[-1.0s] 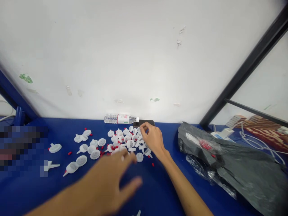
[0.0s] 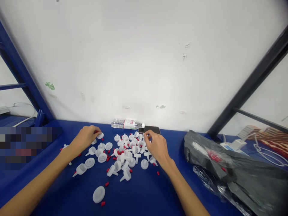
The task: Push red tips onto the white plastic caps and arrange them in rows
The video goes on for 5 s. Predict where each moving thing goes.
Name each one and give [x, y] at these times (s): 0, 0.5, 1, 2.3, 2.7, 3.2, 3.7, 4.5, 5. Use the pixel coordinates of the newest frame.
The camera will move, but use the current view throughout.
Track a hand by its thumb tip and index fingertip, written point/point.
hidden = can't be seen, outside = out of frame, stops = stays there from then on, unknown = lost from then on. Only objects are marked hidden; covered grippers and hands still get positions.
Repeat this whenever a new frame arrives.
left hand: [102, 133]/[101, 136] [116, 134]/[116, 138] [115, 132]/[114, 134] [75, 137]/[79, 136] [78, 137]/[92, 135] [70, 131]/[79, 138] [80, 133]/[82, 132] [66, 136]/[69, 147] [65, 137]/[69, 147]
right hand: [146, 135]/[144, 137] [145, 136]/[144, 138] [146, 135]/[144, 137] [160, 129]/[154, 132] [158, 130]/[153, 133] [160, 129]/[154, 134] [164, 127]/[159, 133] [165, 124]/[159, 132] [165, 126]/[159, 136]

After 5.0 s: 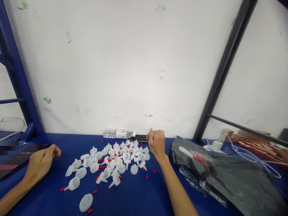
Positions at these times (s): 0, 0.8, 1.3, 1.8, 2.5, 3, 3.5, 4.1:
right hand: [151, 130]/[147, 141] [141, 137]/[139, 148] unknown

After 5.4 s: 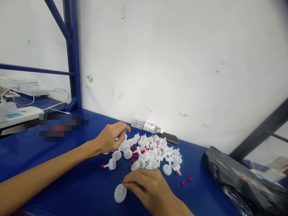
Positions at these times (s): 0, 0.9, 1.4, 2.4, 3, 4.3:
white plastic nozzle cap: [120, 193] [127, 179] [127, 180] [108, 127] [108, 128] [125, 128]
small red tip: [124, 184] [129, 173] [118, 149] [107, 124] hidden [125, 123]
left hand: [123, 131]/[130, 132] [126, 139]/[129, 142] [132, 179]/[132, 181] [112, 124]/[107, 125] [113, 126]/[111, 123] [127, 123]/[125, 125]
right hand: [124, 183]/[121, 184] [127, 177]/[127, 168] [153, 152]/[148, 158] [150, 156]/[145, 163] [151, 155]/[147, 162] [135, 177]/[135, 177]

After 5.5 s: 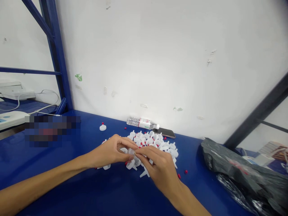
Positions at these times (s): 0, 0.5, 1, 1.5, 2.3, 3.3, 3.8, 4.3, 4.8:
white plastic nozzle cap: [131, 153] [134, 154] [123, 132] [111, 127] hidden hidden [114, 127] stops
small red tip: hidden [131, 148] [118, 132] [111, 124] hidden hidden [114, 123] [114, 123] hidden
white plastic nozzle cap: [145, 172] [145, 172] [145, 172] [145, 172] [145, 172] [145, 172] [146, 147] [143, 148] [134, 129]
small red tip: [125, 128] [125, 128] [125, 128] [125, 128] [125, 128] [125, 124] [135, 141] [133, 135] [130, 129]
left hand: [136, 159]/[142, 152] [137, 160]/[144, 141] [128, 133]/[127, 125] [115, 129]/[114, 126] [123, 125]/[123, 124] [124, 128]/[126, 126] [131, 140]/[138, 139] [136, 146]/[142, 146] [130, 130]/[131, 131]
right hand: [139, 153]/[132, 154] [141, 149]/[142, 145] [144, 144]/[147, 141] [146, 144]/[144, 145] [154, 140]/[150, 139] [148, 184]/[145, 168] [145, 149]/[145, 144] [142, 151]/[142, 146] [151, 154]/[152, 159]

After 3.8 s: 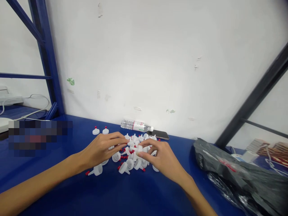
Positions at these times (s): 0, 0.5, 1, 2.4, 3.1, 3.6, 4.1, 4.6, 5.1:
white plastic nozzle cap: [139, 150] [136, 151] [127, 133] [123, 130] [119, 127] [113, 132] hidden hidden hidden
small red tip: [127, 145] [125, 139] [123, 133] [119, 130] [114, 126] hidden hidden hidden hidden
white plastic nozzle cap: hidden hidden hidden [139, 167] [141, 171] [142, 172] [140, 170] [138, 174] [136, 176]
left hand: [123, 144]/[130, 142] [128, 150]/[134, 149] [123, 134]/[124, 134] [119, 132]/[119, 132] [115, 128]/[115, 128] [116, 130]/[116, 126] [120, 124]/[120, 122] [118, 129]/[119, 131] [121, 132]/[123, 130]
right hand: [137, 152]/[138, 148] [134, 155]/[135, 150] [144, 157]/[145, 162] [149, 173]/[148, 177] [151, 177]/[155, 183] [149, 178]/[155, 183] [150, 178]/[149, 182] [142, 169]/[149, 176] [154, 139]/[155, 146]

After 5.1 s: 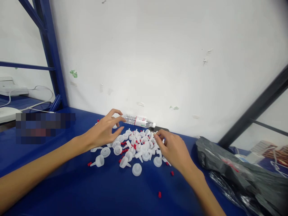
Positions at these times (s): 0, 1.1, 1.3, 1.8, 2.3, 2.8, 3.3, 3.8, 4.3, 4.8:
white plastic nozzle cap: [137, 170] [137, 170] [137, 170] [137, 170] [137, 170] [137, 170] [137, 170] [137, 170] [137, 172] [111, 146]
small red tip: hidden [173, 173] [173, 173] [173, 173] [161, 171] [149, 168] [136, 166] [138, 165] hidden hidden
left hand: [123, 127]/[125, 124] [124, 147]/[126, 153] [128, 157]/[133, 160] [134, 165]/[138, 168] [136, 161]/[140, 161] [131, 147]/[136, 148] [130, 146]/[134, 148] [131, 151]/[138, 152] [135, 167]/[139, 170] [115, 110]/[115, 109]
right hand: [156, 135]/[157, 141] [157, 139]/[157, 146] [158, 139]/[159, 146] [178, 171]/[177, 175] [170, 172]/[168, 173] [141, 156]/[137, 160] [138, 166]/[133, 169] [138, 173]/[140, 160] [150, 149]/[153, 150] [152, 144]/[155, 147]

